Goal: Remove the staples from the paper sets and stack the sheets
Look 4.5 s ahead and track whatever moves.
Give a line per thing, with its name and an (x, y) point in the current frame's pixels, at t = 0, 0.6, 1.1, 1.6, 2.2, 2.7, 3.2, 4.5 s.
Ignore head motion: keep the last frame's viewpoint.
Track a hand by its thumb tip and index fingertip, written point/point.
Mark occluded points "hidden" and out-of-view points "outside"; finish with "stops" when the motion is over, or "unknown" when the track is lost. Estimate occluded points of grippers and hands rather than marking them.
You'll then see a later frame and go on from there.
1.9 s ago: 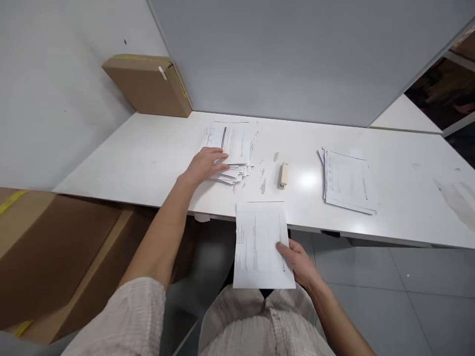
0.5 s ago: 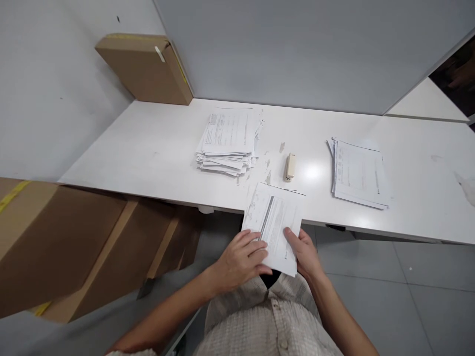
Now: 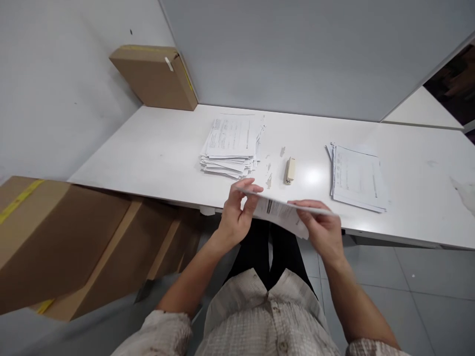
printed sheet with dark stripe: (282, 212) (293, 180) (292, 233) (311, 223) (306, 219) (306, 218) (305, 217) (373, 176)
left hand: (253, 198)/(255, 185) (259, 182)/(264, 179) (273, 207)/(272, 198) (292, 198)/(295, 197) (293, 197)/(295, 196) (293, 197)/(296, 196) (293, 197)/(296, 196) (278, 199)/(282, 194)
right hand: (298, 210)/(295, 205) (297, 190)/(296, 181) (303, 224)/(299, 217) (322, 216)/(323, 213) (304, 158)/(306, 152) (278, 160)/(279, 155) (276, 162)/(277, 158) (392, 171)/(396, 170)

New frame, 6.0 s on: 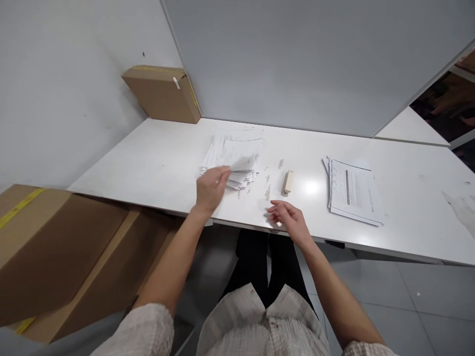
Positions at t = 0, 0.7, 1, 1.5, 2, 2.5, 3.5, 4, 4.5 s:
sheet with printed text: (237, 157) (261, 215) (260, 215) (261, 215) (279, 270) hidden hidden hidden hidden
sheet with printed paragraphs: hidden (233, 149) (233, 149) (235, 151) (258, 229) (281, 216) (296, 249) (308, 234) (306, 234)
left hand: (228, 174)/(232, 173) (235, 171)/(237, 168) (233, 167)/(236, 167) (233, 162)/(232, 166) (247, 262)/(260, 260) (242, 215)/(239, 196) (276, 230)/(273, 214) (288, 216)/(290, 214) (287, 216)/(289, 214)
right hand: (280, 203)/(270, 202) (273, 211)/(267, 211) (273, 212)/(266, 211) (273, 211)/(267, 211) (290, 225)/(270, 229) (289, 232)/(279, 226) (304, 240)/(296, 234) (315, 228)/(309, 226) (322, 186)/(325, 182)

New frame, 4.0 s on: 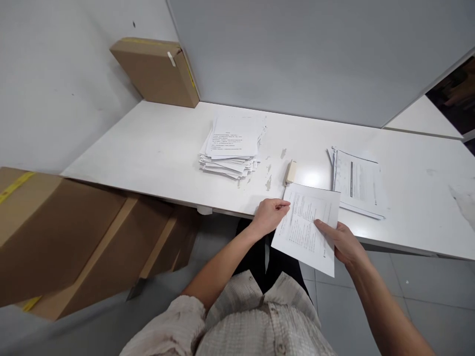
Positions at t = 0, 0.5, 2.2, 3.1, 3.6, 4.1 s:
sheet with printed paragraphs: (309, 226) (307, 226) (306, 228) (362, 181) stops
left hand: (288, 207)/(291, 206) (288, 208)/(290, 205) (286, 209)/(288, 206) (250, 181)/(253, 176) (231, 158)/(232, 155) (229, 163)/(231, 166)
right hand: (315, 220)/(310, 218) (326, 178)/(329, 174) (317, 166)/(313, 168) (373, 173)/(381, 171) (328, 196)/(330, 184) (276, 206)/(274, 200)

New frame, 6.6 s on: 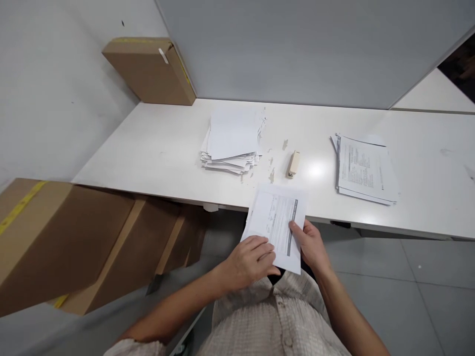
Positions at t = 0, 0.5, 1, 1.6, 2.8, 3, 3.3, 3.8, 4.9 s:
form sheet with dark header: (276, 226) (291, 211) (301, 193) (309, 222) (303, 214) (303, 214) (304, 214) (302, 219) hidden
left hand: (276, 262)/(273, 253) (259, 196)/(260, 193) (264, 185)/(267, 184) (287, 199)/(291, 196) (288, 193)/(292, 191) (288, 194)/(292, 191) (288, 193)/(292, 191) (288, 196)/(292, 193) (290, 201)/(294, 195)
right hand: (294, 221)/(287, 216) (306, 218)/(303, 211) (310, 201)/(309, 196) (321, 218)/(318, 216) (282, 153)/(285, 147) (281, 154)/(283, 148) (280, 155)/(284, 148) (329, 153)/(323, 157) unknown

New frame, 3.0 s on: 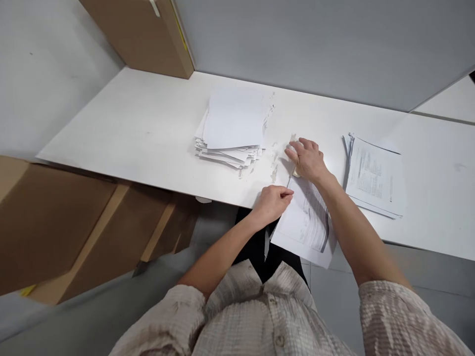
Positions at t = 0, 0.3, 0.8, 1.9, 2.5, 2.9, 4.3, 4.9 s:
form sheet with dark header: (306, 222) (307, 223) (306, 233) hidden (400, 185) stops
blank white sheet: (235, 120) (235, 120) (235, 120) (235, 120) (235, 120) (238, 122) (264, 201) (268, 211)
blank white sheet: hidden hidden hidden hidden hidden hidden (239, 123) (258, 165)
left hand: (290, 197)/(295, 194) (290, 196)/(294, 194) (290, 200)/(295, 196) (293, 207)/(297, 200) (230, 149)/(232, 141) (221, 139)/(226, 141) (227, 156)/(233, 140) (236, 200)/(250, 193)
right hand: (287, 151)/(289, 144) (286, 152)/(290, 144) (347, 158)/(336, 160) unknown

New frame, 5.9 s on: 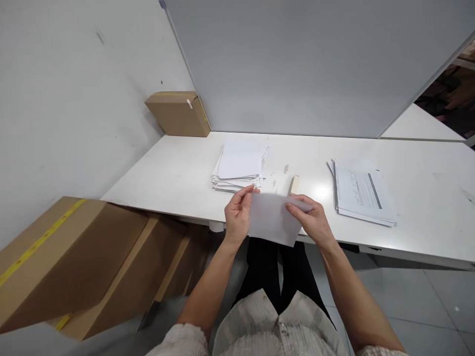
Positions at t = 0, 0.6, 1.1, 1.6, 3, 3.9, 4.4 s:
blank white sheet: (275, 217) (288, 197) (285, 200) (286, 186) (308, 232) (305, 231) (301, 232)
left hand: (250, 194)/(253, 188) (256, 192)/(257, 187) (258, 190)/(259, 180) (254, 185)/(257, 177) (290, 210)/(293, 208) stops
right hand: (287, 204)/(284, 203) (311, 188)/(310, 185) (301, 191)/(303, 188) (304, 185)/(307, 179) (323, 220)/(331, 212) (327, 206)/(341, 194) (286, 174)/(288, 170)

